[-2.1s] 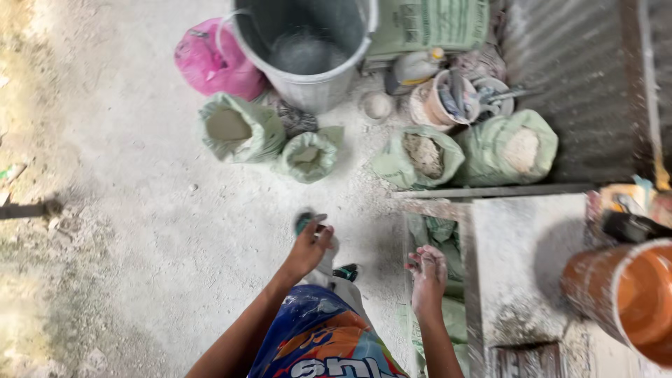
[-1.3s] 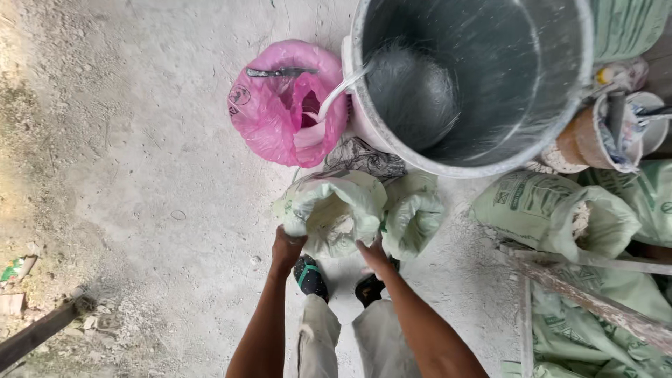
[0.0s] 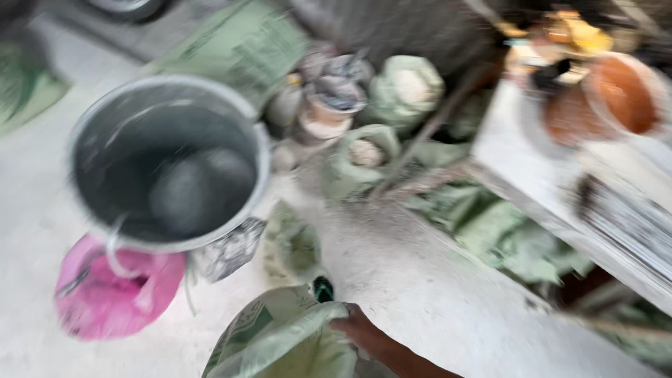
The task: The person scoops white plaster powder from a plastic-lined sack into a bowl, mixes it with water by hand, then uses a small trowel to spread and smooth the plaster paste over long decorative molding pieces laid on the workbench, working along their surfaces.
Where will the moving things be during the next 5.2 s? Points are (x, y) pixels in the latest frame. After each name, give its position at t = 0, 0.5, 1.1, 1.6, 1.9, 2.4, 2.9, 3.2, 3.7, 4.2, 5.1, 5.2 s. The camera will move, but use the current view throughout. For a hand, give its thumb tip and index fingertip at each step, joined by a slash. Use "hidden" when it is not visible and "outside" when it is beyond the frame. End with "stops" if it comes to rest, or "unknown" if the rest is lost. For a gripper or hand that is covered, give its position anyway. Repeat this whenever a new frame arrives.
open green plastic sack of plaster powder: (289, 338) (430, 295) (616, 110) (662, 129) (627, 136) (597, 144) (559, 153) (547, 158) (598, 148) (564, 165) (553, 168) (553, 170)
left hand: (211, 334)/(222, 336) (370, 209)/(380, 197) outside outside outside (597, 47)/(566, 48) (572, 106)/(571, 102) (516, 96)/(524, 93) (664, 100)/(661, 60) (618, 69)/(594, 90) (570, 121)/(545, 112) (551, 124)/(529, 113)
right hand: (329, 317)/(330, 309) (615, 333)/(603, 288) outside outside outside outside (617, 164)/(605, 163) (671, 161)/(655, 154) (670, 180)/(646, 187) (645, 207)/(630, 196) (611, 137)/(601, 158) (635, 134)/(608, 142)

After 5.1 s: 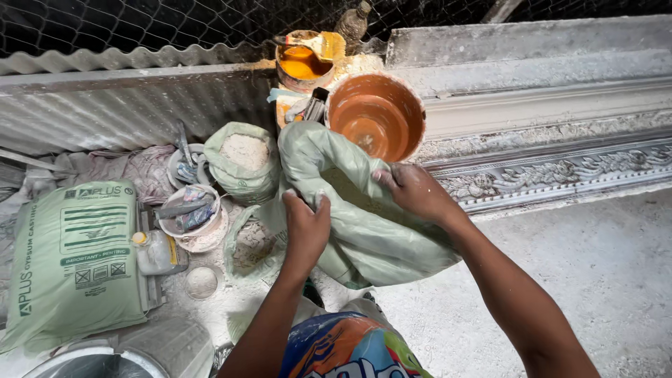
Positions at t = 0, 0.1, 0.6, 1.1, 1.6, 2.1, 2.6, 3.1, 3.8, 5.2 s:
open green plastic sack of plaster powder: (362, 210) (365, 206) (353, 215) (356, 213) (364, 207) (358, 209) (328, 199) (334, 203) stops
left hand: (328, 194)/(309, 192) (319, 202)/(302, 192) (299, 221)/(296, 213) (319, 202)/(325, 209) (323, 174)/(331, 176) (288, 189)/(295, 186) (314, 247)/(273, 259) (289, 247)/(249, 239) (286, 216)/(233, 227) (287, 241)/(277, 240)
right hand: (374, 173)/(387, 179) (392, 150)/(385, 157) (400, 178)/(395, 170) (347, 195)/(351, 189) (371, 239)/(358, 232) (337, 210)/(324, 225) (299, 215)/(287, 224) (311, 226)/(298, 223) (332, 93)/(317, 109) (325, 220)/(305, 212)

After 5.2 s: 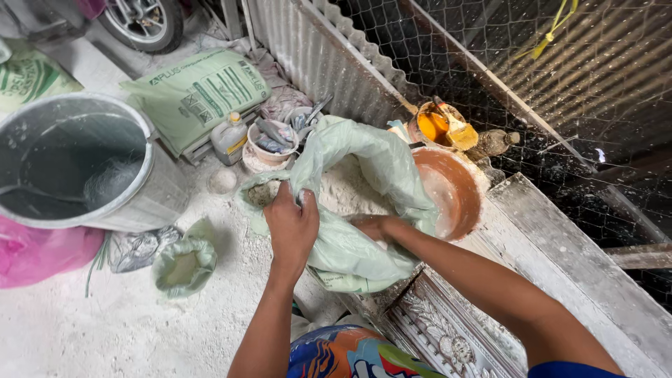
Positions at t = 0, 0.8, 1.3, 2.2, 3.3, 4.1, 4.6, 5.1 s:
open green plastic sack of plaster powder: (357, 208) (351, 217) (357, 215) (354, 217) (366, 224) (355, 222) (361, 218) (354, 220)
left hand: (306, 190)/(303, 184) (303, 202)/(293, 194) (316, 174)/(310, 154) (309, 140)/(303, 137) (348, 163)/(339, 143) (315, 209)/(300, 176) (318, 195)/(306, 168) (325, 190)/(313, 163)
right hand: (339, 236)/(336, 221) (348, 190)/(325, 198) (326, 199)/(321, 194) (410, 181)/(402, 172) (424, 185)/(415, 187) (328, 219)/(319, 203) (338, 235)/(332, 245) (345, 187)/(328, 182)

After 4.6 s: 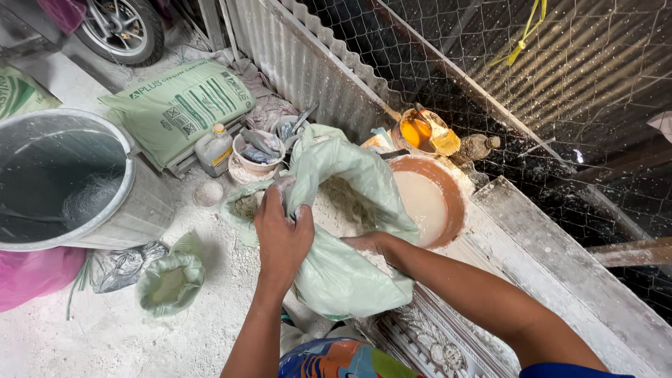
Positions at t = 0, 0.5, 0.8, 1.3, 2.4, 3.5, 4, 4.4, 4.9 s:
left hand: (302, 207)/(289, 180) (308, 203)/(296, 175) (311, 178)/(307, 158) (308, 170)/(296, 161) (307, 203)/(291, 180) (316, 162)/(308, 153) (315, 166)/(305, 162) (317, 197)/(285, 179) (312, 200)/(295, 185)
right hand: (326, 244)/(322, 255) (330, 197)/(313, 192) (317, 212)/(311, 197) (411, 198)/(412, 191) (321, 241)/(317, 224) (371, 193)/(349, 191) (433, 172)/(415, 179) (423, 186)/(414, 175) (318, 237)/(313, 220)

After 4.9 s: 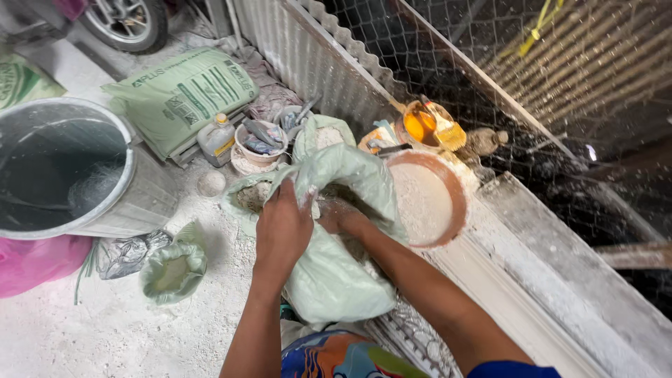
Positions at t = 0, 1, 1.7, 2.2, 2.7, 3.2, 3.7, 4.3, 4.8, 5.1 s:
left hand: (309, 195)/(292, 180) (312, 179)/(296, 169) (314, 164)/(298, 157) (320, 198)/(294, 164) (308, 200)/(294, 169) (314, 177)/(300, 157) (316, 176)/(299, 161) (318, 163)/(299, 155) (320, 173)/(291, 158) (312, 200)/(292, 171)
right hand: (317, 231)/(313, 213) (321, 211)/(315, 205) (427, 179)/(413, 177) (428, 196)/(413, 175) (302, 217)/(296, 200) (327, 260)/(312, 254) (334, 199)/(315, 198) (441, 171)/(421, 170) (420, 195)/(416, 187) (337, 230)/(324, 217)

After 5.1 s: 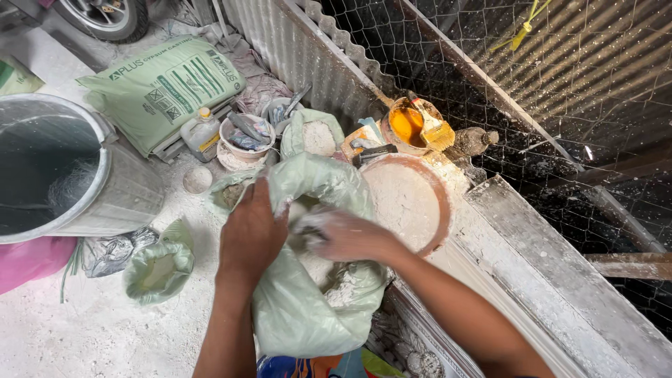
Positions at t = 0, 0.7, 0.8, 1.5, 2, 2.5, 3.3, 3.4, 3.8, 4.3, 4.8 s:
left hand: (285, 208)/(263, 177) (284, 192)/(271, 159) (285, 192)/(273, 160) (287, 172)/(275, 165) (280, 174)/(272, 170) (290, 183)/(268, 167) (290, 214)/(268, 176) (290, 213)/(269, 176) (288, 209)/(263, 177) (289, 200)/(266, 174) (286, 201)/(264, 176)
right hand: (314, 239)/(301, 224) (302, 270)/(298, 262) (300, 257)/(293, 261) (382, 186)/(358, 189) (413, 175)/(408, 182) (394, 197)/(393, 200) (280, 256)/(276, 235) (287, 268)/(283, 251) (301, 223)/(294, 230) (411, 180)/(400, 187) (382, 201)/(388, 211)

